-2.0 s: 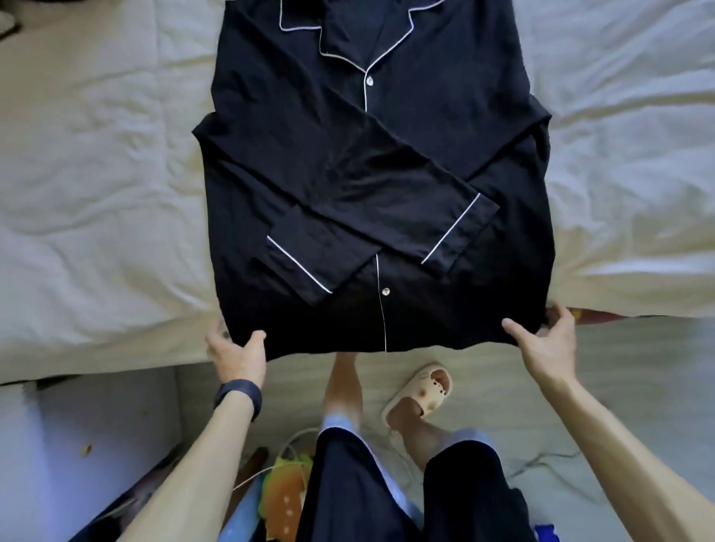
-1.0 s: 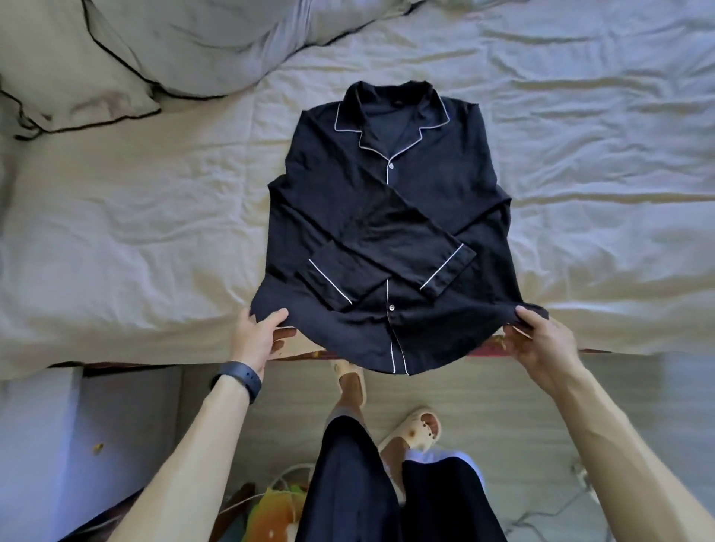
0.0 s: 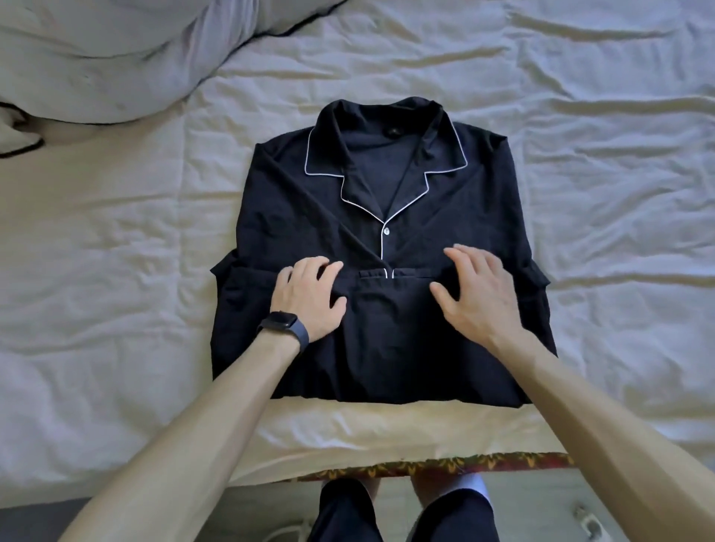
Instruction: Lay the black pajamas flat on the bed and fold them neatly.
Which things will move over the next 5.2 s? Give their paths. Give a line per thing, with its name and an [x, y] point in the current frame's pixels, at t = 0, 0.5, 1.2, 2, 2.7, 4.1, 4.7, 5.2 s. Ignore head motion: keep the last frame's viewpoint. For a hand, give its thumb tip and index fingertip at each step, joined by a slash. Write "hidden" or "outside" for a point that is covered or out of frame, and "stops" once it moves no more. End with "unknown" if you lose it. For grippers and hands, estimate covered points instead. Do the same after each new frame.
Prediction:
black pajama shirt with white piping: [383, 266] [387, 264] [387, 248] [384, 201] [384, 192] [398, 322] stops
left hand: [341, 294]/[335, 261] [325, 295]/[302, 273] [317, 233]/[310, 227] [311, 116]/[301, 89] [257, 253]/[212, 265] [291, 326]/[263, 302] [359, 216]/[355, 225] [357, 218]/[355, 224]
right hand: [435, 286]/[449, 253] [464, 288]/[464, 271] [454, 225]/[461, 224] [445, 116]/[447, 105] [482, 240]/[497, 227] [535, 324]/[566, 310] [430, 203]/[431, 217] [432, 211]/[432, 219]

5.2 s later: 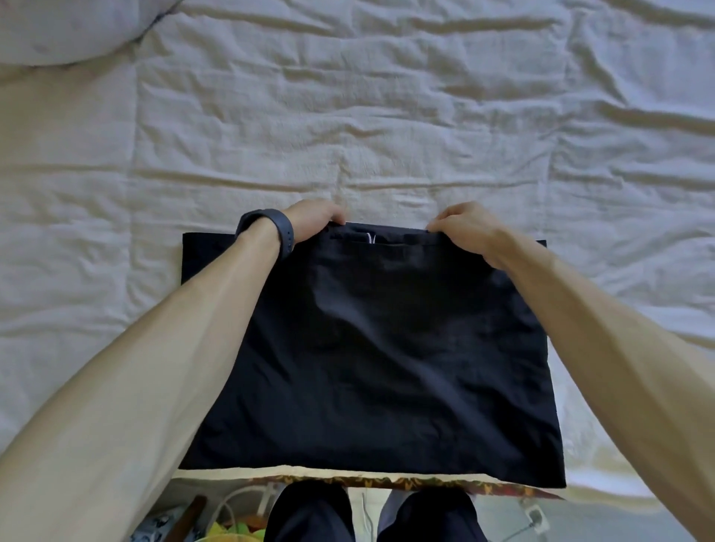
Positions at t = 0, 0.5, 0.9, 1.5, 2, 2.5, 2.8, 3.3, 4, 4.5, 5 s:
left hand: [340, 224]/[336, 233] [357, 232]/[351, 232] [345, 216]/[330, 234] [290, 236]/[280, 237] [280, 228]/[266, 226] [323, 288]/[317, 240] [323, 296]/[313, 255] [284, 400]/[268, 362] [504, 382]/[493, 337] [542, 478]/[560, 412] [487, 444]/[474, 426]
right hand: [429, 226]/[427, 235] [439, 247]/[428, 246] [449, 222]/[452, 243] [499, 248]/[506, 256] [514, 246]/[513, 248] [388, 326]/[397, 288] [446, 278]/[464, 243] [396, 401]/[411, 361] [540, 327]/[552, 288] [612, 404]/[626, 360] [604, 395]/[588, 372]

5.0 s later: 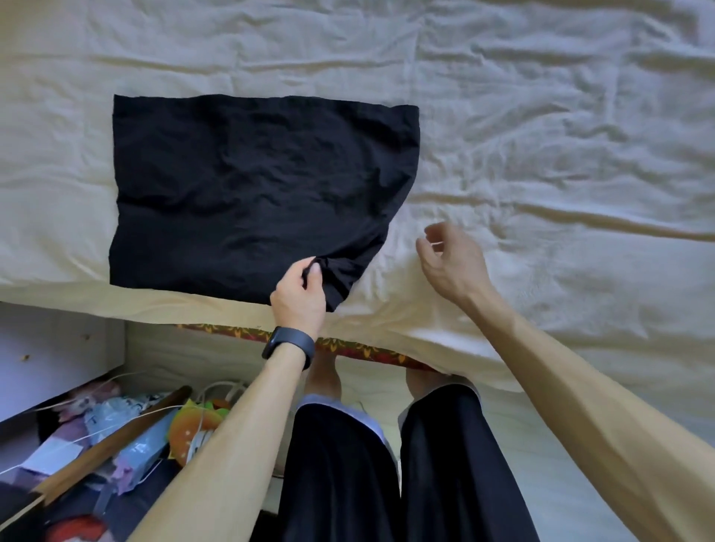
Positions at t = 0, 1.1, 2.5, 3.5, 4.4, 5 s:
black pajama shirt with white piping: [259, 199] [251, 211] [297, 223] [290, 215] [287, 212] [282, 210]
left hand: [312, 265]/[312, 259] [258, 260]/[264, 269] [195, 195]/[218, 192] [158, 126]/[161, 138] [163, 210]/[163, 212] [150, 172]/[155, 186]
right hand: [421, 237]/[426, 229] [368, 154]/[365, 159] [375, 182]/[385, 178] [337, 147]/[344, 151] [244, 231]/[250, 216] [328, 182]/[359, 178]

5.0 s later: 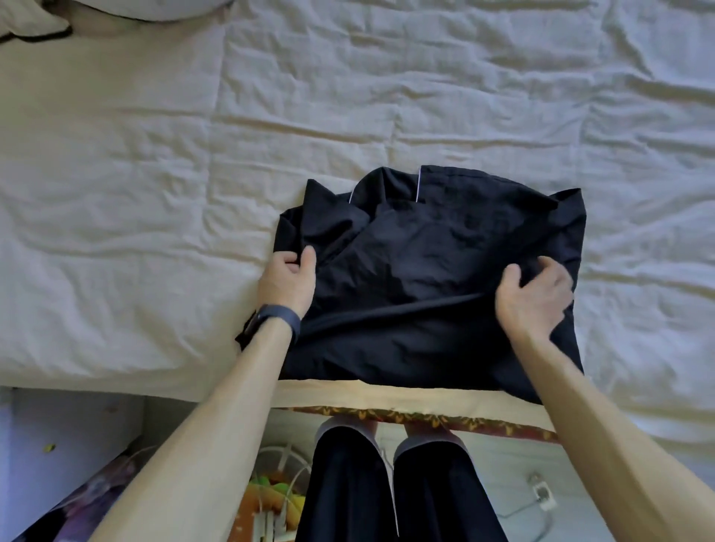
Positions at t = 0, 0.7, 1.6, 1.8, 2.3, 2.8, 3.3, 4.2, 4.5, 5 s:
black pajama shirt with white piping: [427, 283] [433, 278] [424, 280] [427, 280] [421, 278] [416, 278] [425, 271] [415, 278] [412, 294] [414, 295]
left hand: [310, 251]/[300, 262] [344, 241]/[319, 234] [343, 244]/[312, 235] [311, 216]/[302, 223] [296, 214]/[270, 229] [283, 163]/[270, 192] [274, 146]/[246, 140] [248, 366]/[255, 371] [249, 386]/[215, 381] [364, 237]/[351, 208]
right hand: [517, 266]/[541, 260] [509, 255]/[537, 236] [530, 254]/[561, 263] [552, 259]/[560, 273] [552, 254]/[563, 268] [569, 215]/[580, 229] [591, 187]/[604, 196] [539, 396]/[553, 398] [553, 430]/[568, 441] [426, 258]/[443, 222]

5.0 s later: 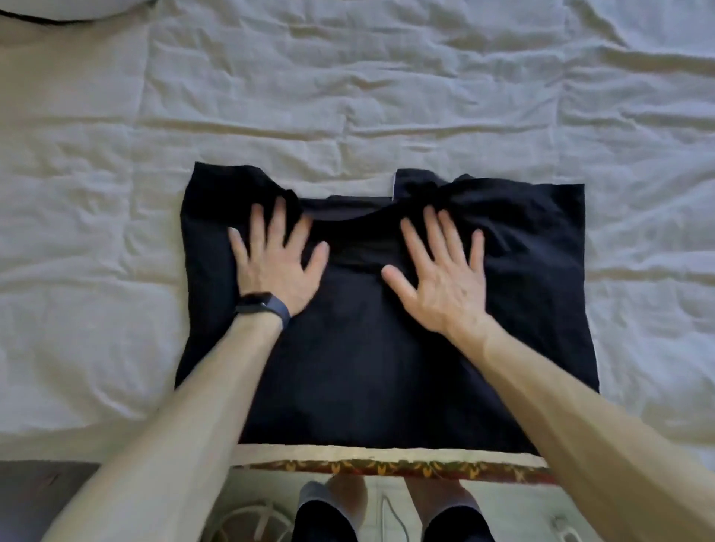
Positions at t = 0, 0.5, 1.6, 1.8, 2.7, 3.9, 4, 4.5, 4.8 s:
black pajama shirt with white piping: [388, 313] [395, 307] [418, 298] [411, 296] [321, 298] [305, 290] [302, 288] [290, 339] [292, 398]
left hand: [319, 248]/[304, 215] [323, 210]/[307, 179] [524, 411]/[520, 380] [510, 400]/[519, 368] [331, 391]/[335, 373] [198, 405]/[207, 406] [195, 395]/[202, 405] [174, 470]/[169, 472] outside/[185, 539]
right hand: [395, 266]/[412, 223] [453, 216]/[467, 179] [614, 268]/[624, 292] [575, 238]/[564, 247] [447, 208]/[455, 205] [320, 409]/[342, 420] [325, 419]/[338, 425] [342, 480]/[344, 481] outside

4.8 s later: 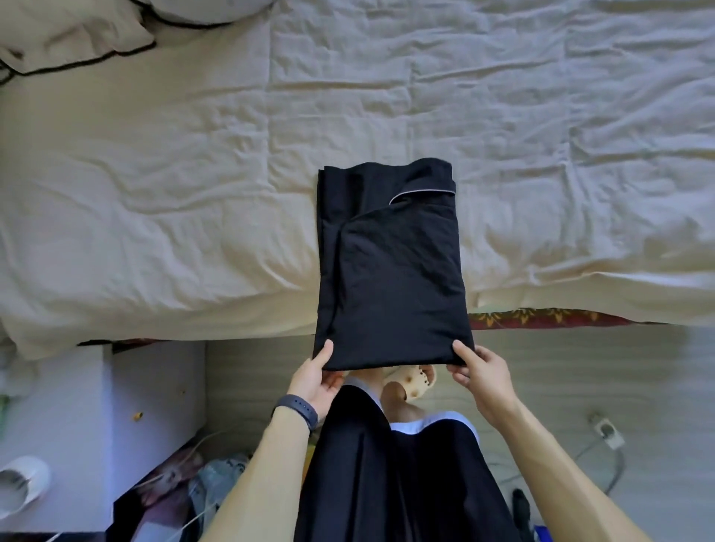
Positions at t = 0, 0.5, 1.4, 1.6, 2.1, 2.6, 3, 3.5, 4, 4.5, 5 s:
black pajama shirt with white piping: [392, 266] [392, 276] [389, 225] [388, 221] [390, 222] outside hidden hidden hidden hidden hidden
left hand: [335, 342]/[338, 347] [316, 348]/[324, 333] [327, 177]/[317, 202] [339, 184]/[313, 193] [337, 196]/[333, 203] outside unknown
right hand: [455, 344]/[453, 349] [476, 333]/[467, 327] [446, 171]/[451, 199] [448, 171]/[459, 196] [439, 198]/[442, 190] outside unknown

